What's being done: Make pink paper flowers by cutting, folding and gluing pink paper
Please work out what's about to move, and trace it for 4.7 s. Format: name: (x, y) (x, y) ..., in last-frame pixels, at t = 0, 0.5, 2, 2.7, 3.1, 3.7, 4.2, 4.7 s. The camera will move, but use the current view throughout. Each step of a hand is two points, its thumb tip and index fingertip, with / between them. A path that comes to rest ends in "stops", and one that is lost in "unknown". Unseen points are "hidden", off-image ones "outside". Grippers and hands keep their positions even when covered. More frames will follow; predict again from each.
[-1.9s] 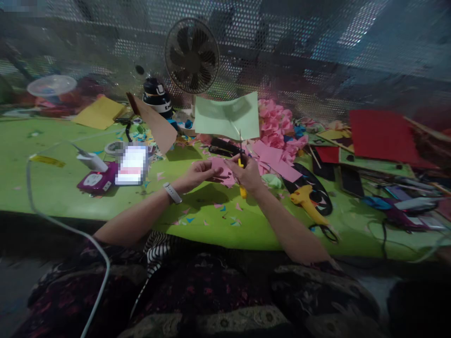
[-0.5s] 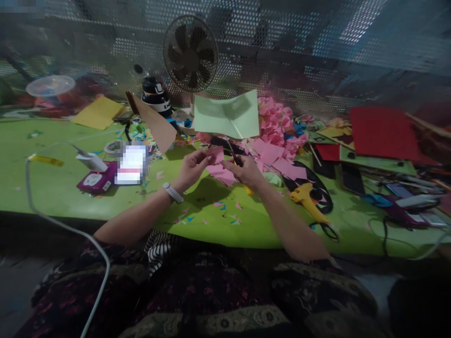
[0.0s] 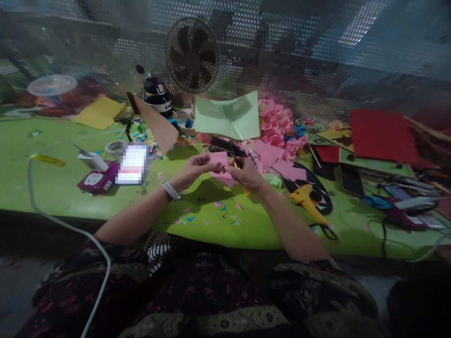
yellow utility knife: (237, 168) (239, 165) (246, 161) (239, 168) (235, 170) (223, 191) (226, 205) (226, 205)
small pink paper piece: (218, 161) (220, 160) (211, 150) (214, 159) (214, 157) (214, 156) (217, 161) (218, 163)
left hand: (222, 167)/(220, 164) (215, 169)/(215, 161) (208, 151)/(205, 157) (211, 156)/(208, 161) (213, 156)/(209, 162) (212, 153)/(207, 160) (217, 161)/(212, 167) (217, 162)/(212, 167)
right hand: (222, 167)/(229, 170) (224, 166)/(232, 168) (233, 158)/(241, 164) (229, 172)/(234, 168) (228, 173)/(232, 175) (214, 199)/(218, 195) (271, 159)/(282, 144) (271, 148)/(276, 154)

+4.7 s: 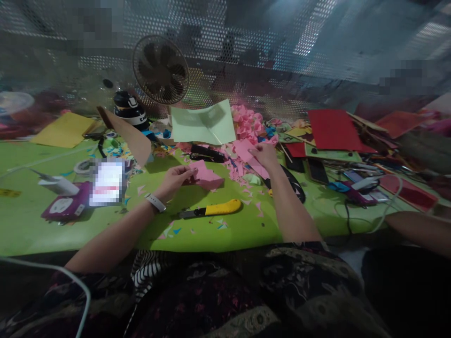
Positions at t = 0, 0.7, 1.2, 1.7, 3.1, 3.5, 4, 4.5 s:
small pink paper piece: (199, 170) (205, 162) (206, 166) (207, 169) (196, 173) (202, 174) (204, 170) (204, 166)
small pink paper piece: (245, 149) (220, 160) hidden hidden hidden hidden hidden hidden
left hand: (197, 169)/(194, 175) (205, 161)/(200, 167) (208, 166)/(201, 158) (206, 167)/(201, 165) unknown
right hand: (247, 150)/(252, 155) (223, 146)/(229, 164) unknown

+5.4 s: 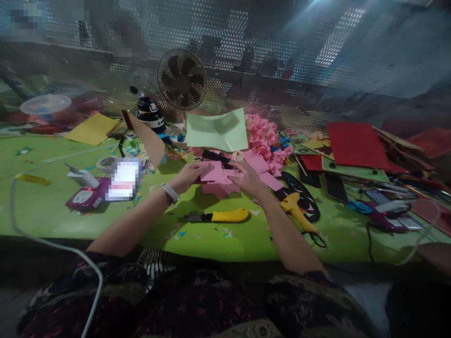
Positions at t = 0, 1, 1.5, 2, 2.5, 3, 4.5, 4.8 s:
left hand: (214, 165)/(210, 173) (217, 178)/(220, 179) (216, 178)/(219, 179) (217, 178)/(216, 177) (216, 180)/(211, 171) (213, 174)/(207, 166) (211, 171)/(209, 173) (215, 178)/(209, 181)
right hand: (229, 177)/(225, 168) (219, 175)/(225, 179) (219, 175)/(225, 179) (219, 173)/(229, 180) (216, 181)/(218, 187) (222, 176)/(225, 182) (223, 180)/(219, 169) (218, 183)/(214, 181)

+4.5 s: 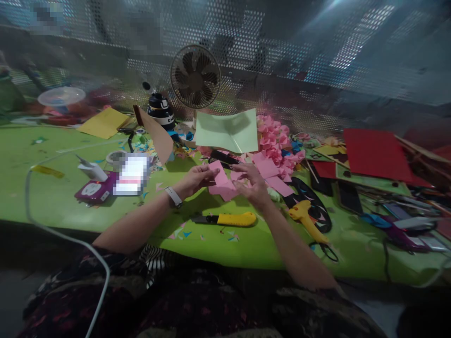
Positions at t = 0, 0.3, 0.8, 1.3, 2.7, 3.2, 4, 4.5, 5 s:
small pink paper piece: (220, 174) (222, 180) (226, 177) (226, 180) (224, 185) (223, 185) (224, 183) (206, 152) (194, 155)
left hand: (220, 171)/(216, 174) (223, 179)/(217, 181) (224, 182)/(222, 183) (226, 179)/(227, 185) (229, 190)/(225, 193) (225, 195)/(223, 196) (227, 193)/(223, 193) (210, 155)/(207, 159) (199, 156)/(197, 160)
right hand: (232, 182)/(228, 170) (226, 184)/(222, 182) (227, 178)/(229, 180) (226, 181)/(228, 182) (224, 180)/(233, 188) (222, 180)/(231, 189) (223, 179)/(231, 188) (247, 170)/(252, 176) (269, 158)/(272, 163)

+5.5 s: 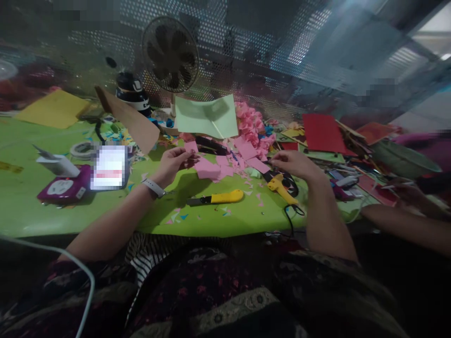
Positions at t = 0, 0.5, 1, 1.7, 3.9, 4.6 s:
small pink paper piece: (190, 148) (181, 140) (116, 102) (130, 105) (181, 137) (185, 145)
left hand: (196, 151)/(192, 154) (186, 141)/(182, 145) (122, 104)/(129, 110) (141, 111)/(145, 120) (184, 140)/(180, 143) (189, 147)/(187, 150)
right hand: (271, 161)/(271, 164) (282, 170)/(285, 173) (219, 164)/(223, 164) (249, 161)/(250, 161) (244, 143)/(241, 142) (212, 148)/(211, 148)

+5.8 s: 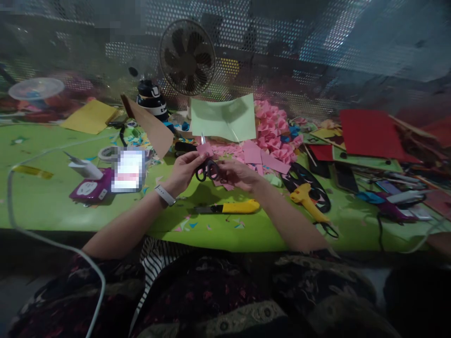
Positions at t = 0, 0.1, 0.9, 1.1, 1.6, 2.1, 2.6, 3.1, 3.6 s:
small pink paper piece: (204, 149) (206, 150) (201, 154) (201, 154) (203, 156) (204, 160) stops
black-handled scissors: (206, 166) (208, 167) (225, 157) (222, 163) (221, 168) (221, 170) (221, 170) (222, 171) (225, 173)
right hand: (214, 169)/(212, 168) (211, 173)/(210, 171) (219, 164)/(219, 162) (218, 171)/(225, 171) (217, 178)/(226, 178) stops

